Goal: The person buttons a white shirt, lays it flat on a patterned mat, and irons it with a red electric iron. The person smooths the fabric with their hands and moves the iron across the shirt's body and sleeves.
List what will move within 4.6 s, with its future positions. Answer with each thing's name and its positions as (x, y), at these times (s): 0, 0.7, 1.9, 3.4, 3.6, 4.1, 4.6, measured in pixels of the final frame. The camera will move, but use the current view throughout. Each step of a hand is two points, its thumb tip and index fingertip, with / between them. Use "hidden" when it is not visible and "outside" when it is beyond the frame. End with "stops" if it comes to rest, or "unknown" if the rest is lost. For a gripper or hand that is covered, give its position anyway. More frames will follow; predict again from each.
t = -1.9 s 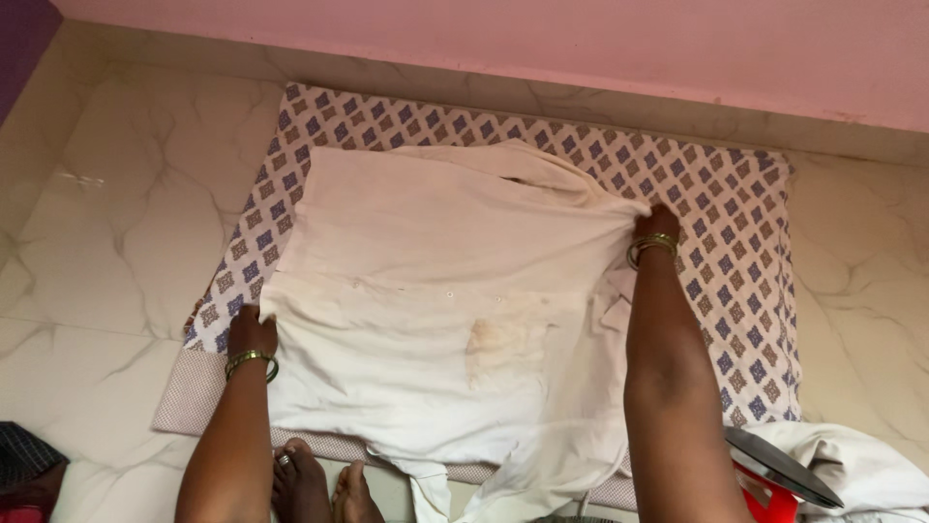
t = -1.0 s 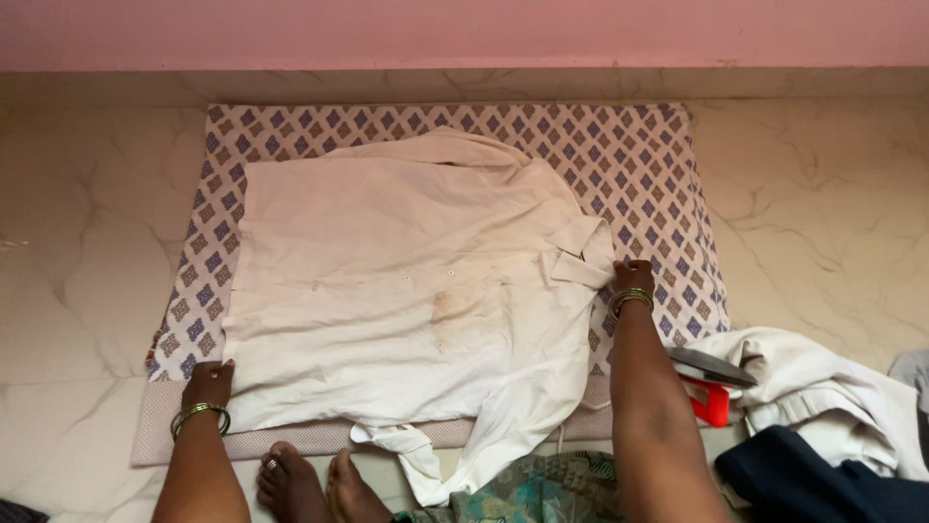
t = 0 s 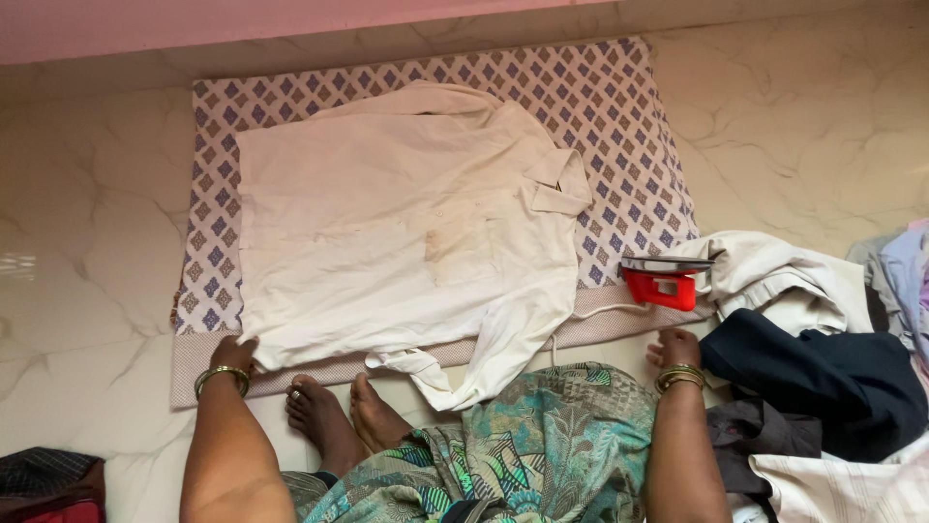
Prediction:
white long-sleeved shirt: (409, 232) (416, 240) (422, 228) (448, 218) (435, 221) (428, 223) (443, 209)
red electric iron: (663, 279) (691, 275) (497, 278) (530, 236) (527, 236) (559, 253) (551, 230)
left hand: (262, 339)/(244, 342) (522, 371)/(516, 352) (508, 363)/(511, 348) (557, 183)/(558, 176) (573, 193)/(573, 191) (577, 198)/(575, 199) (553, 161)/(557, 149)
right hand: (655, 319)/(657, 319) (695, 282)/(717, 285) (509, 279)/(509, 256) (525, 266)/(526, 230) (530, 273)/(528, 244) (548, 280)/(547, 244) (540, 262)/(548, 224)

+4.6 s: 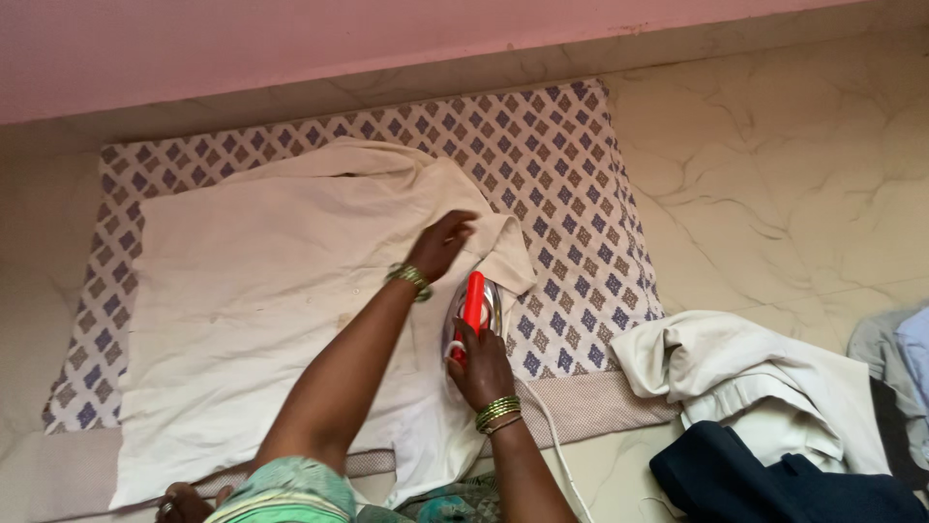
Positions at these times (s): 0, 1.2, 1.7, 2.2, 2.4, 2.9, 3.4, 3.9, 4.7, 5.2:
white long-sleeved shirt: (319, 308) (311, 330) (309, 319) (292, 335) (292, 335) (272, 337) (265, 339) (261, 330) (246, 328) (241, 322)
red electric iron: (473, 315) (455, 328) (455, 328) (461, 318) (471, 311) (485, 349) (464, 362) (360, 371) (253, 365) (205, 428)
left hand: (467, 237)/(476, 221) (438, 515)/(447, 492) (442, 510)/(451, 488) (351, 402)/(357, 381) (204, 399)/(189, 390) (171, 438)/(170, 446) (162, 441)/(160, 447) (167, 439)/(163, 440) stops
right hand: (449, 364)/(458, 318) (513, 344)/(528, 339) (538, 342)/(546, 342) (443, 333)/(478, 309) (456, 347)/(485, 310) (492, 368)/(501, 342) (486, 366)/(472, 347) (381, 376)/(357, 359) (260, 380)/(237, 354) (217, 437)/(168, 429)

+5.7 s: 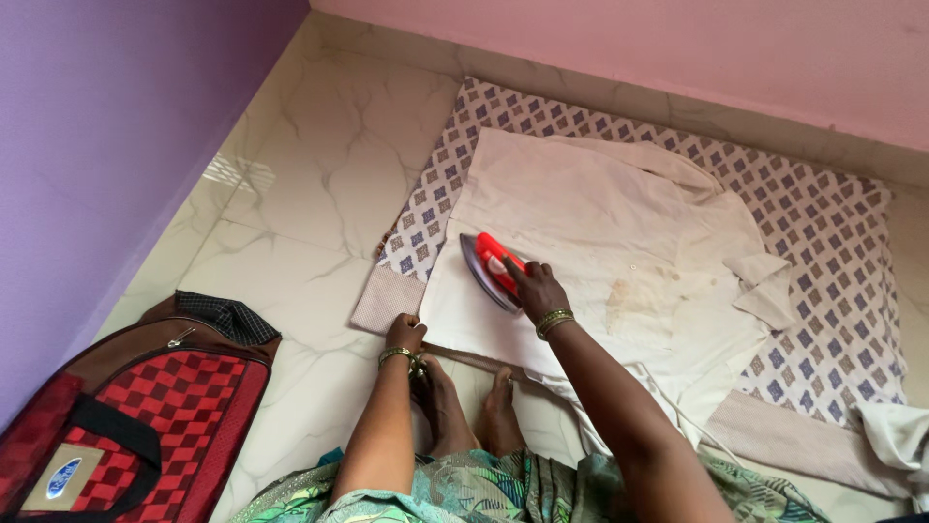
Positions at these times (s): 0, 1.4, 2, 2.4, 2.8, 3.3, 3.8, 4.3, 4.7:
red electric iron: (493, 270) (482, 273) (502, 256) (503, 271) (535, 300) (548, 251) (565, 298) (575, 262) (574, 284)
right hand: (515, 293)/(505, 259) (495, 306)/(482, 265) (510, 286)/(503, 246) (512, 304)/(504, 261) (545, 340)/(542, 296) (554, 280)/(553, 240) (578, 337)/(576, 294) (584, 296)/(584, 254) (583, 322)/(584, 279)

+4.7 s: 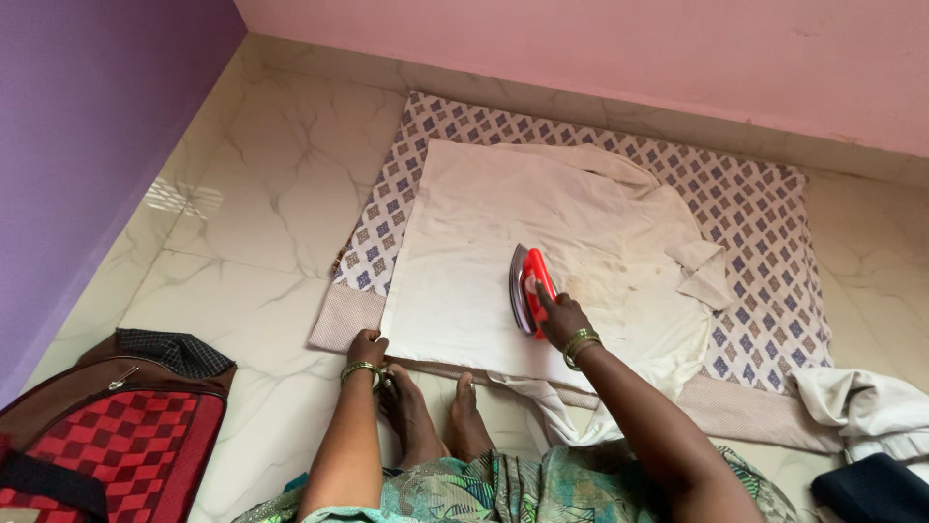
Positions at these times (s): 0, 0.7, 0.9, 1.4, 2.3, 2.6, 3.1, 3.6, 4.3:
red electric iron: (531, 289) (574, 289) (570, 272) (580, 323) (605, 283) (612, 327) (639, 337) (645, 290) (647, 367)
right hand: (541, 324)/(538, 283) (579, 320)/(582, 280) (575, 302)/(577, 263) (594, 361)/(590, 318) (607, 313)/(612, 272) (620, 367)/(620, 322) (638, 376)/(652, 331) (649, 323)/(656, 282) (665, 404)/(675, 350)

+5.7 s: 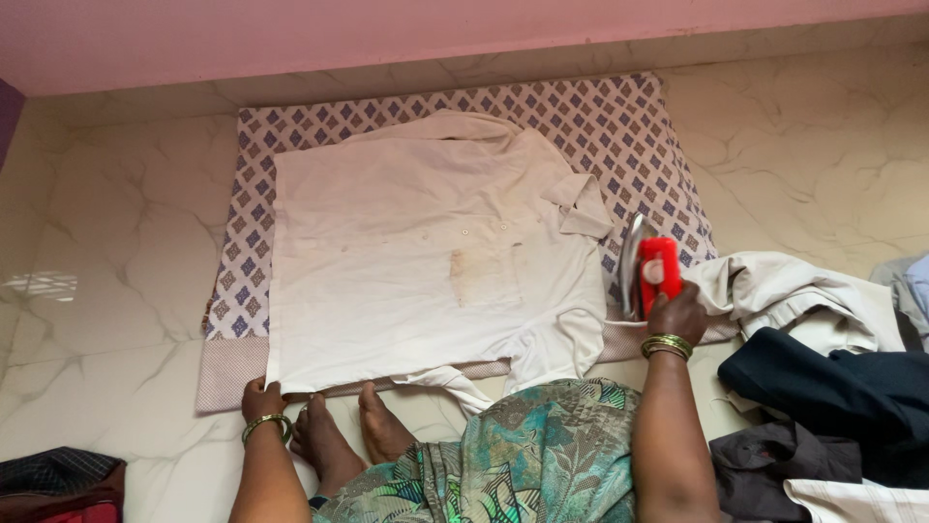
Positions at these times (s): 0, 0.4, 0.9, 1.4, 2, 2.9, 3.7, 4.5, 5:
white long-sleeved shirt: (433, 259) (433, 260) (434, 258) (439, 257) (433, 243) (423, 246) (418, 259) (422, 279) (415, 271)
red electric iron: (649, 269) (684, 273) (694, 304) (681, 308) stops
left hand: (278, 379)/(272, 375) (277, 377)/(272, 374) (278, 379)/(274, 374) (284, 362)/(276, 366) (256, 334)/(256, 333) (265, 272)/(239, 285) (241, 284)/(222, 295) (251, 328)/(223, 337) (284, 330)/(266, 316)
right hand: (661, 295)/(684, 286) (684, 291)/(708, 292) (702, 302)/(717, 298) (658, 351)/(660, 360) (575, 262)/(583, 251) (574, 258)/(587, 263) (587, 257)/(581, 236) (592, 290)/(595, 291) (574, 263)/(574, 259)

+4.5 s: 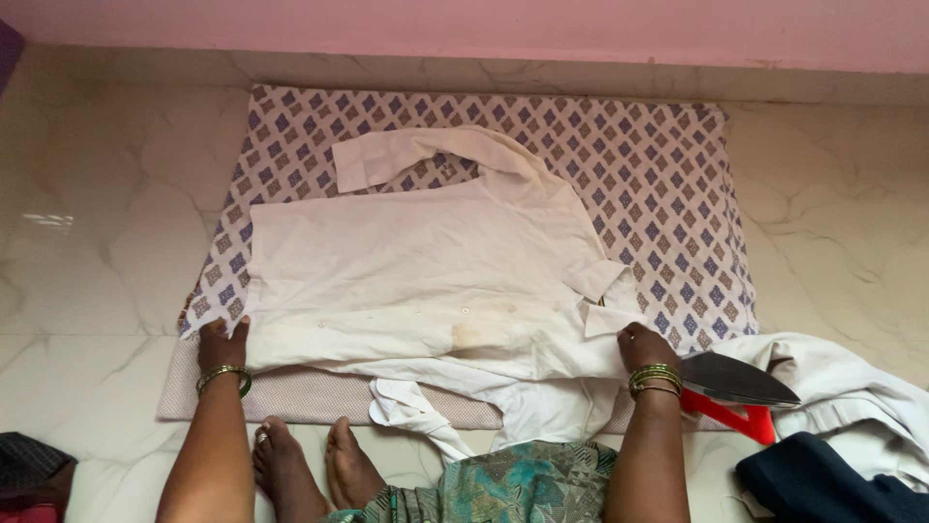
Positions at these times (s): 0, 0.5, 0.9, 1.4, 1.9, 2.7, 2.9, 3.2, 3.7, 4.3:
white long-sleeved shirt: (438, 291) (432, 284) (430, 284) (429, 284) (432, 283) (442, 271) stops
red electric iron: (734, 394) (734, 394) (734, 394) (734, 394) (734, 394) (734, 394) (717, 372) (693, 325) (380, 325) (294, 297)
left hand: (250, 317)/(221, 320) (283, 329)/(266, 312) (329, 342)/(306, 315) (329, 343)/(307, 315) (332, 344)/(311, 314) (245, 323)/(217, 318) (257, 327)/(244, 328) (264, 325)/(254, 328) (261, 318)/(260, 329) (263, 319)/(263, 329)
right hand: (623, 333)/(626, 332) (609, 300)/(609, 294) (611, 303)/(614, 301) (604, 301)/(607, 283) (604, 300)/(615, 281) (699, 398)/(725, 379) (713, 370)/(736, 362) (712, 329)/(742, 331) (407, 302)/(426, 272) (304, 298)/(306, 254)

